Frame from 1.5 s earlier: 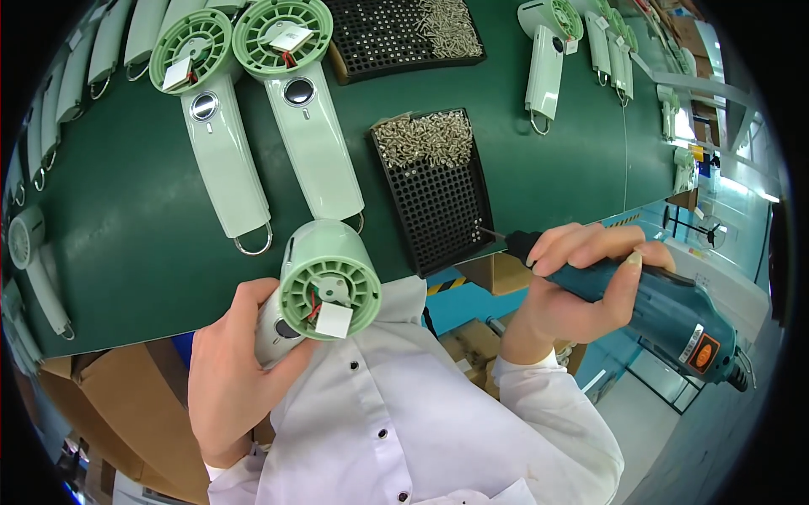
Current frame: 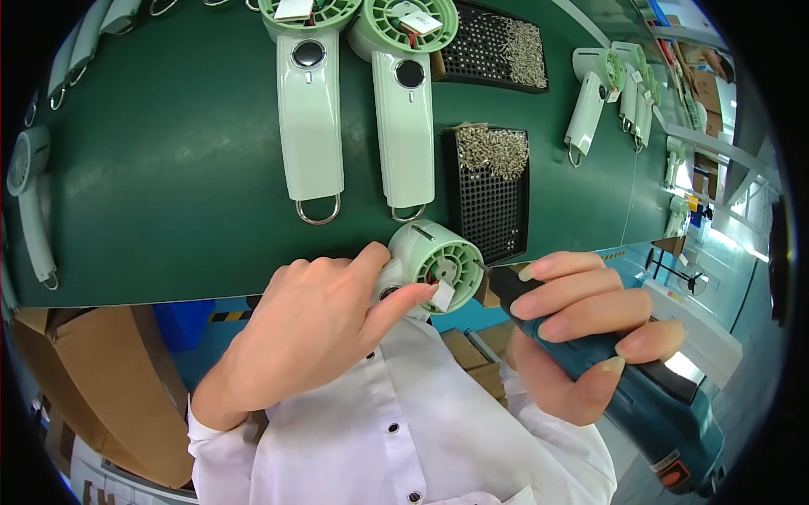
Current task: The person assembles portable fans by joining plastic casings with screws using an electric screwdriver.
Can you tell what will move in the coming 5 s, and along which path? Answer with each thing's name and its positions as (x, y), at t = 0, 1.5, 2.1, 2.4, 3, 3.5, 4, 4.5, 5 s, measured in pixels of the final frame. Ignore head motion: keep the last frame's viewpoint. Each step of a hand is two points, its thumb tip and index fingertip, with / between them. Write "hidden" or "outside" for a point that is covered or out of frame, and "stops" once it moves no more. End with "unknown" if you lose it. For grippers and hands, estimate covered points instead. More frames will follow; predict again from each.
teal electric screwdriver: (613, 372) (629, 376) (632, 369) (638, 347) (631, 312) (565, 425) (562, 423) (553, 421) (558, 416)
left hand: (409, 296)/(369, 282) (412, 295)/(369, 282) (421, 292)/(366, 286) (426, 306)/(369, 281) (421, 292)/(368, 281) (430, 293)/(377, 279) (433, 295)/(376, 281) (427, 291)/(372, 286) (421, 287)/(374, 279)
right hand: (611, 394)/(635, 337) (650, 471)/(665, 361) (688, 426)/(692, 359) (703, 384)/(698, 317) (704, 339)/(668, 270) (566, 467)/(579, 420) (590, 466)/(594, 423) (536, 473)/(576, 418) (534, 450)/(577, 406)

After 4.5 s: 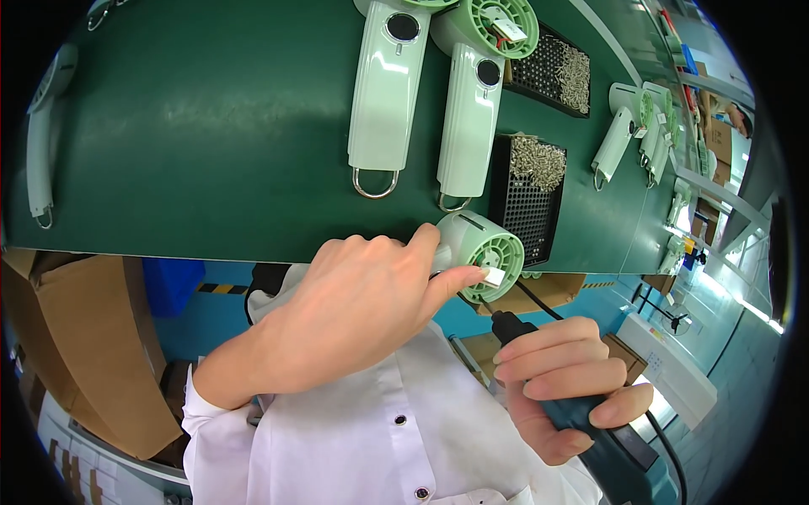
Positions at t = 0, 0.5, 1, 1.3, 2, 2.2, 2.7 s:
teal electric screwdriver: (587, 410) (591, 406) (649, 345) (646, 336) (647, 348) (644, 373) (628, 374)
right hand: (567, 461)/(610, 406) (567, 439)/(609, 396) (661, 340)/(672, 307) (654, 320)/(661, 293) (668, 352)/(678, 317) (672, 417)/(691, 364) (640, 421)/(672, 349)

